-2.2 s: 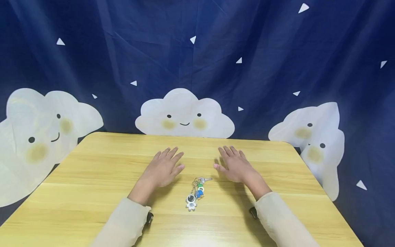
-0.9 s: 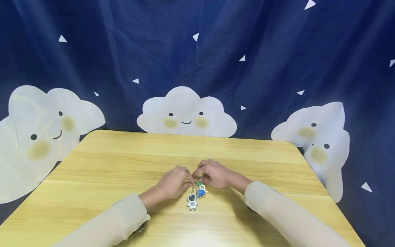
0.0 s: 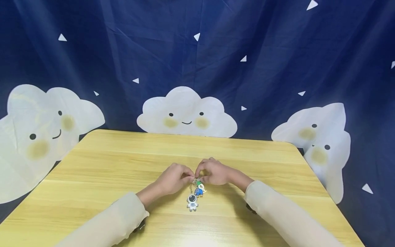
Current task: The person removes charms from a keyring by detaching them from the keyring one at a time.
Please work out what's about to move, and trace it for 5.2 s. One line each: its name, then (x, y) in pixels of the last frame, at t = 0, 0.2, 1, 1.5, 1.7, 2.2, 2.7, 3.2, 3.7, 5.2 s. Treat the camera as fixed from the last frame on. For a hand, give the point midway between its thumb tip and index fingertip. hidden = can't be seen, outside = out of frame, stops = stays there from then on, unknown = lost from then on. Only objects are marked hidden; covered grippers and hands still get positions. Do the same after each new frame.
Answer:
keyring with astronaut and blue charms: (195, 194) (194, 192) (195, 169) (199, 159) (200, 154) (205, 153) (203, 155) (199, 153) (193, 153) (196, 154)
small green and white charm: (201, 185) (198, 182) (196, 158) (199, 147) (200, 144) (204, 143) (203, 144) (203, 145) (194, 149) (199, 153)
left hand: (192, 180) (193, 176) (195, 155) (196, 146) (195, 145) (200, 145) (199, 145) (195, 142) (192, 140) (196, 141)
right hand: (197, 180) (197, 177) (198, 158) (201, 148) (202, 145) (207, 143) (205, 145) (206, 144) (201, 150) (199, 146)

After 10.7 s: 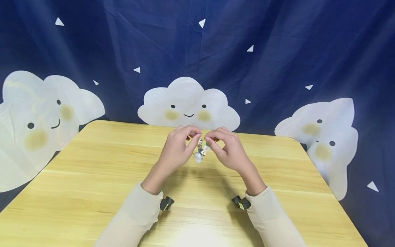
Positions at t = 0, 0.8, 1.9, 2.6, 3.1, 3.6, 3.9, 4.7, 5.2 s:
left hand: (199, 135) (198, 137) (199, 142) (200, 139) (198, 140) (201, 141) (202, 140) (203, 140) (206, 144)

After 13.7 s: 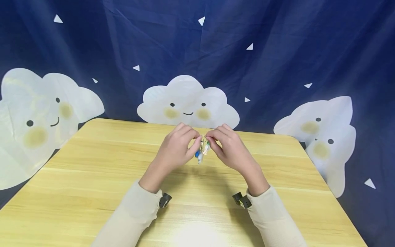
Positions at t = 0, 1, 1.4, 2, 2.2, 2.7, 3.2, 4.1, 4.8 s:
keyring with astronaut and blue charms: (200, 150) (198, 149) (197, 148) (197, 148) (197, 147) (199, 148) (198, 148) (195, 148) (191, 149)
small green and white charm: (207, 148) (206, 148) (206, 148) (211, 149) (213, 151) (218, 153) (213, 150) (213, 148) (211, 152)
right hand: (206, 139) (205, 140) (205, 141) (210, 142) (212, 144) (217, 147) (213, 144) (213, 139) (200, 139)

